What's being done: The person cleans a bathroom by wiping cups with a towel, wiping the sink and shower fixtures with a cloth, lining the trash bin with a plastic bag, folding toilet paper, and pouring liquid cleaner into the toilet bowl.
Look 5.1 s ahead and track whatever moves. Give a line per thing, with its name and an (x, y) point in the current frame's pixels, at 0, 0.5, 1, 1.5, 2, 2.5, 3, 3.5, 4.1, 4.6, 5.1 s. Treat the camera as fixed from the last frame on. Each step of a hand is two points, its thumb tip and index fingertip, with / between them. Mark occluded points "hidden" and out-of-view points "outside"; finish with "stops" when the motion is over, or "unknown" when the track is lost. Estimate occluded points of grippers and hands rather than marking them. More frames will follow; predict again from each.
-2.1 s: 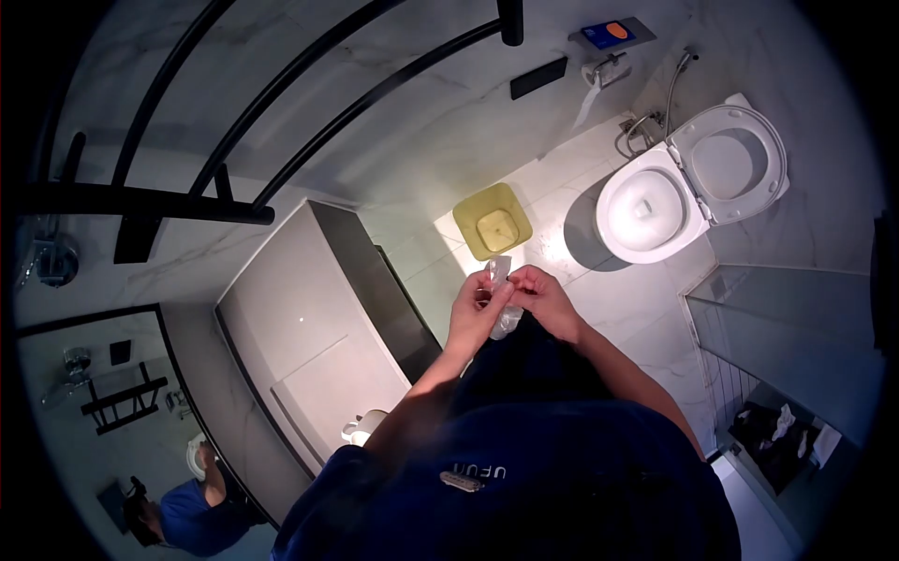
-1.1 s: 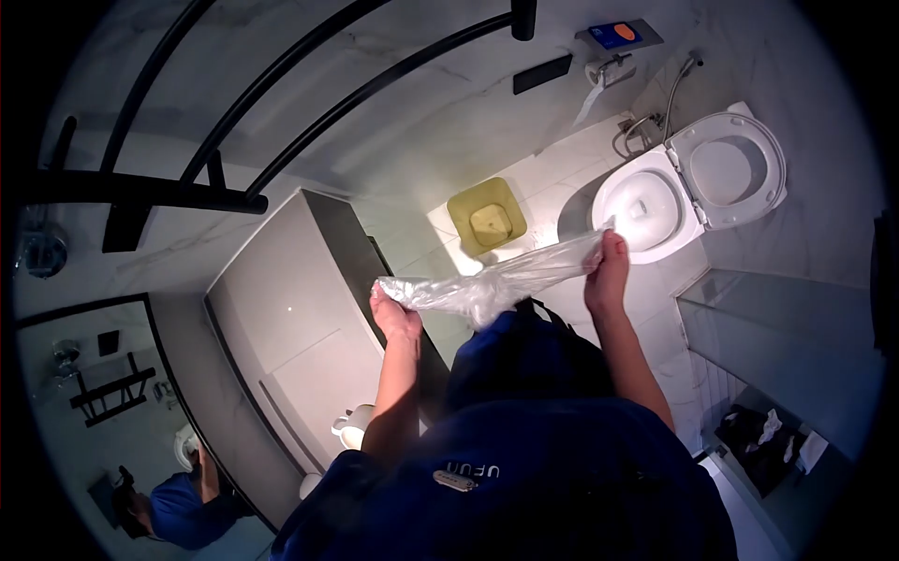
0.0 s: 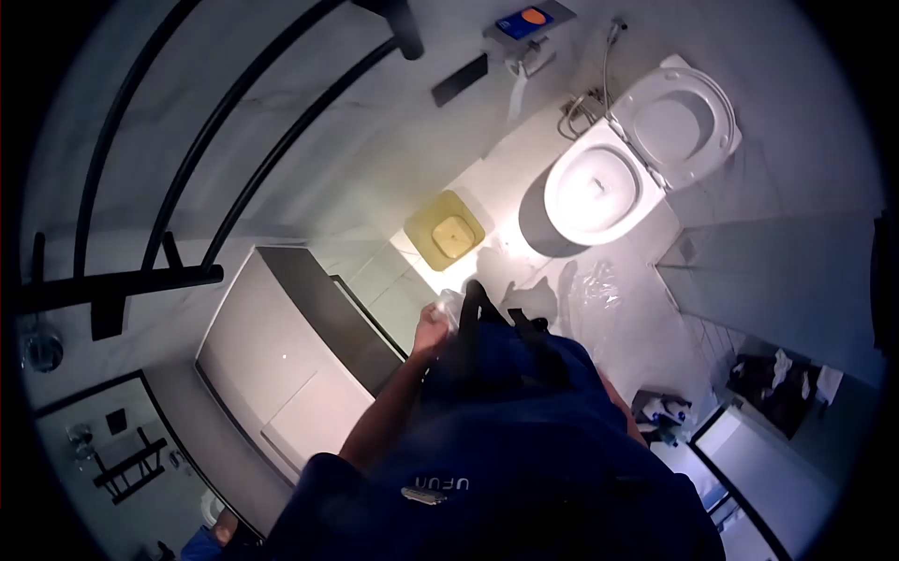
clear plastic bin liner: (593, 297) (631, 340) (632, 341) (618, 320) (624, 288) (580, 312) (555, 316) (607, 297) (588, 266) (527, 273) (521, 208)
small bundle of clear plastic bags: (447, 307) (433, 358) hidden hidden hidden hidden hidden hidden hidden hidden hidden
left hand: (445, 316)/(440, 307) (469, 350)/(469, 345) (484, 330)/(483, 329) (582, 278)/(586, 287) (627, 300)/(636, 284) (630, 298)/(641, 250) (604, 273)/(606, 220) (601, 237)/(595, 212) (494, 215)/(498, 226) (519, 244)/(526, 229) (441, 270)/(438, 264)
right hand: (613, 366)/(599, 379) (610, 369)/(606, 367) (644, 370)/(633, 353) (653, 374)/(641, 357) (708, 356)/(691, 319) (637, 298)/(604, 254) (615, 282)/(575, 249) (671, 279)/(627, 240) (687, 275)/(673, 278) (591, 256)/(592, 252) (601, 252)/(598, 239)

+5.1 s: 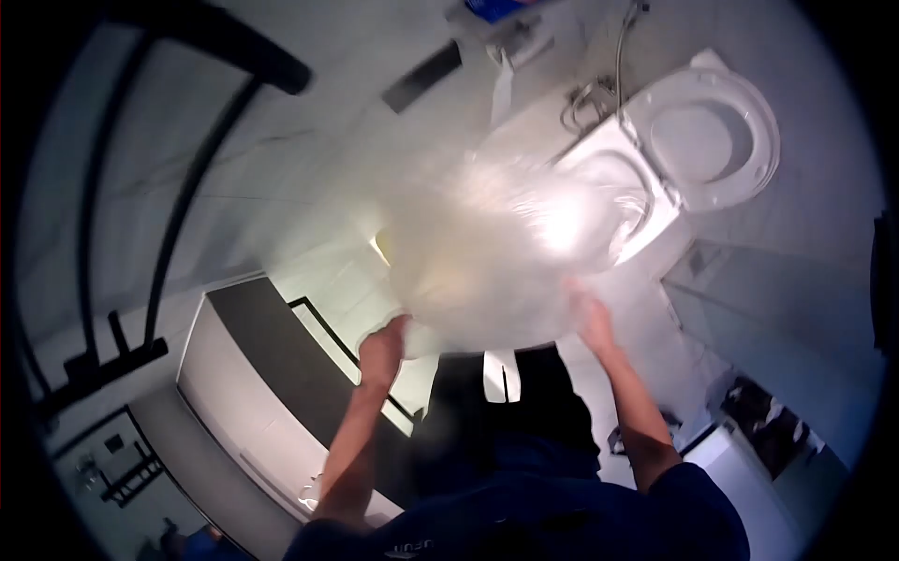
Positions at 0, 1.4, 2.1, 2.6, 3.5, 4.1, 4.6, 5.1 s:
clear plastic bin liner: (492, 252) (459, 276) (472, 286) (462, 277) (472, 297) (444, 261) (484, 287) (512, 291)
yellow trash bin: (407, 250) (407, 250) (407, 250) (407, 250) (448, 280) (426, 258) (443, 270) (475, 279)
left hand: (389, 334)/(387, 324) (416, 301)/(417, 297) (470, 284)/(475, 290) (416, 273)/(426, 293) (457, 334)/(463, 340) (425, 298)/(435, 291) (440, 302)/(453, 302) (456, 298)/(465, 301)
right hand: (591, 307)/(589, 290) (536, 285)/(543, 280) (506, 283)/(503, 284) (526, 243)/(516, 253) (515, 292)/(514, 300) (454, 250)/(450, 239) (513, 267)/(520, 258) (501, 293)/(501, 290)

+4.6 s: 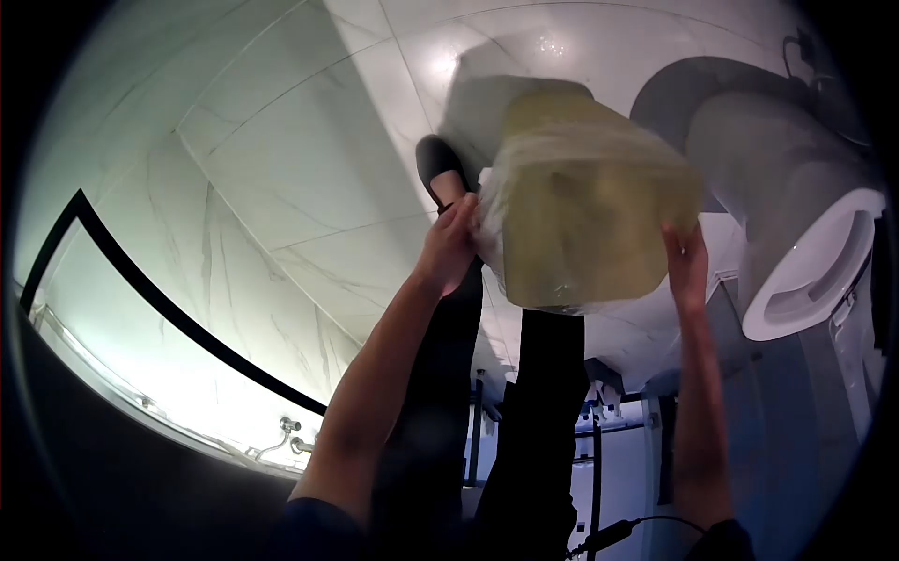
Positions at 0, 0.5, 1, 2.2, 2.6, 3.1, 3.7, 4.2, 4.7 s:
clear plastic bin liner: (587, 217) (608, 224) (592, 219) (689, 179) (519, 146) (557, 217) (537, 184) (491, 179) (502, 175)
yellow trash bin: (590, 203) (601, 210) (597, 211) (699, 166) (573, 155) (618, 203) (540, 185) (492, 180) (502, 175)
left hand: (458, 193)/(488, 200) (509, 206)/(522, 215) (520, 163)/(532, 182) (571, 271)/(576, 279) (559, 273)/(566, 244) (584, 292)/(588, 255) (418, 204)/(444, 190) (396, 187)/(416, 184) (374, 213)/(381, 207)
right hand: (671, 221)/(685, 208) (556, 180)/(558, 172) (661, 174)/(665, 151) (659, 285)/(688, 244) (586, 303)/(570, 295) (684, 243)/(654, 217) (587, 263)/(578, 250) (549, 261)/(544, 249) (619, 402)/(608, 400)

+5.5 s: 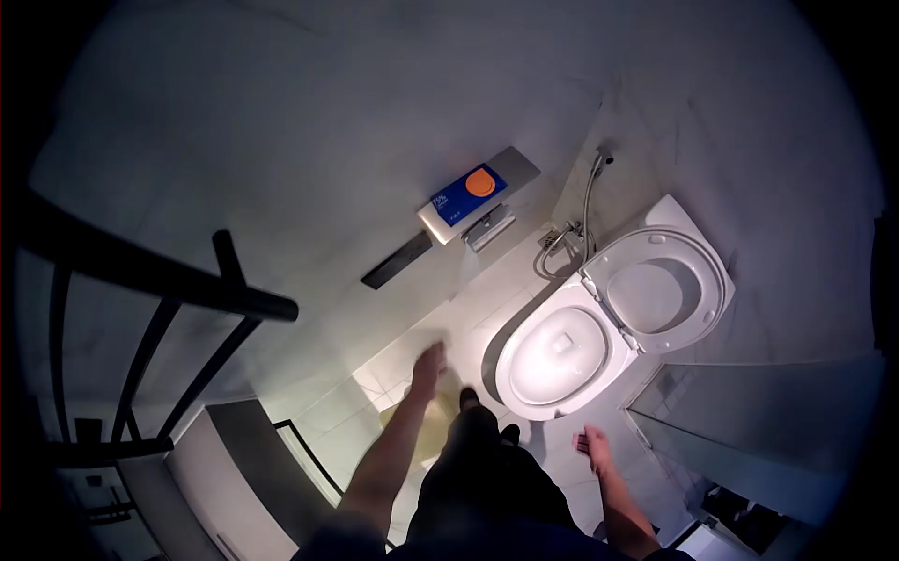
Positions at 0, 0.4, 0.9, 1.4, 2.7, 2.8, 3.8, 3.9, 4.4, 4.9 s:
white toilet paper roll: (486, 231) (527, 217) (587, 196) (683, 395) (679, 541) (679, 541) (683, 559) (683, 560) outside outside
left hand: (435, 345)/(443, 349) (451, 243)/(459, 239) (475, 271)/(479, 273) (655, 404)/(673, 337) (677, 422)/(677, 433) (662, 508)/(645, 524) (669, 554)/outside (674, 539)/(658, 558) (662, 553)/outside (656, 560)/outside
right hand: (586, 426)/(580, 431) (524, 207)/(530, 206) (592, 204)/(616, 200) (697, 434)/(715, 377) (691, 548)/(697, 518) (681, 542)/(683, 516) outside/(676, 540) outside/(680, 541) outside/(684, 546) outside/(688, 550)

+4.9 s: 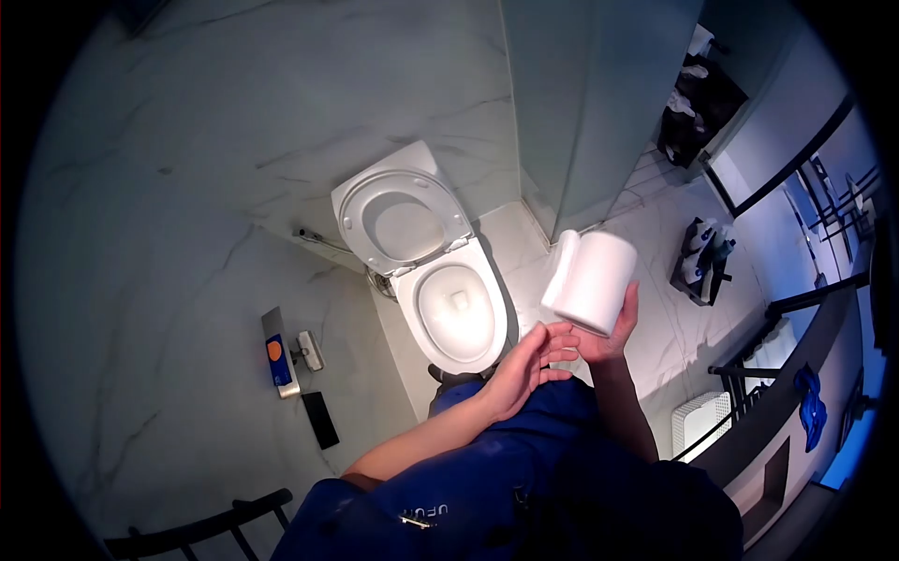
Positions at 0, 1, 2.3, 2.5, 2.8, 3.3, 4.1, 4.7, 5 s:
white toilet paper roll: (593, 282) (532, 294) (572, 299) (569, 310) (561, 309) (553, 303) (478, 307) (365, 321) (304, 300)
left hand: (540, 323)/(569, 334) (489, 301)/(507, 310) (485, 320)/(521, 302) (479, 311)/(471, 314) (479, 277)/(483, 280) (492, 327)/(510, 313) (473, 321)/(449, 286) (333, 364)/(329, 373) (332, 359)/(336, 360)
right hand: (634, 281)/(591, 259) (590, 285)/(592, 267) (620, 267)/(555, 264) (610, 288)/(563, 267) (587, 302)/(568, 263) (598, 279)/(539, 267) (478, 303)/(508, 268) (352, 305)/(368, 296) (295, 294)/(307, 277)

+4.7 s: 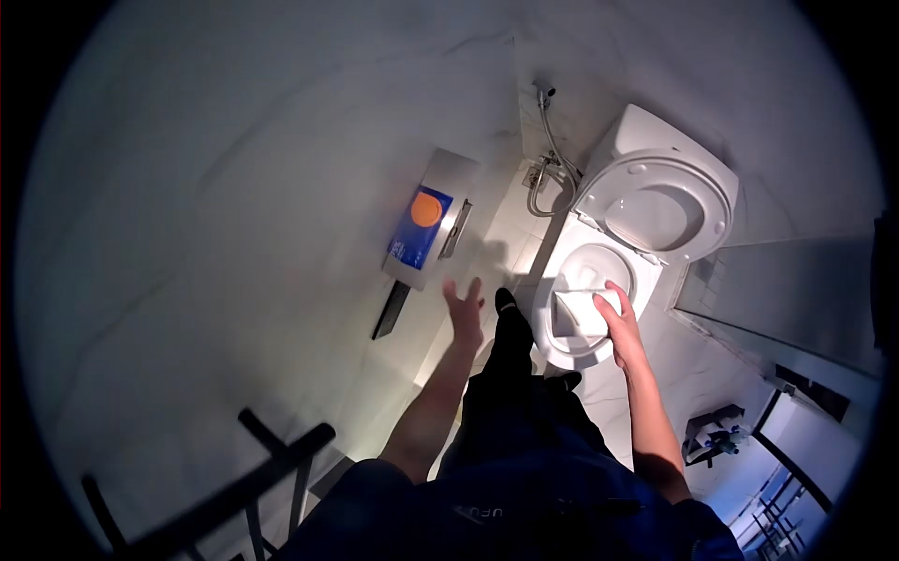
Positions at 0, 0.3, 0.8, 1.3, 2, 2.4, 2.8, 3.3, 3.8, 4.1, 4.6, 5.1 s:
white toilet paper roll: (584, 313) (513, 184) hidden hidden hidden hidden hidden hidden hidden hidden hidden hidden
blue cleaning cloth: outside outside outside outside outside outside outside (850, 402) hidden hidden hidden hidden
left hand: (479, 282)/(457, 275) (466, 255)/(466, 256) (467, 269)/(470, 271) (450, 335)/(449, 334) (715, 445)/(710, 430) (703, 436)/(696, 431) (787, 432)/(786, 425) unknown
right hand: (599, 296)/(603, 281) (515, 170)/(535, 157) (465, 196)/(466, 189) (634, 439)/(633, 442) outside outside (700, 559)/outside (849, 414)/(852, 397) unknown

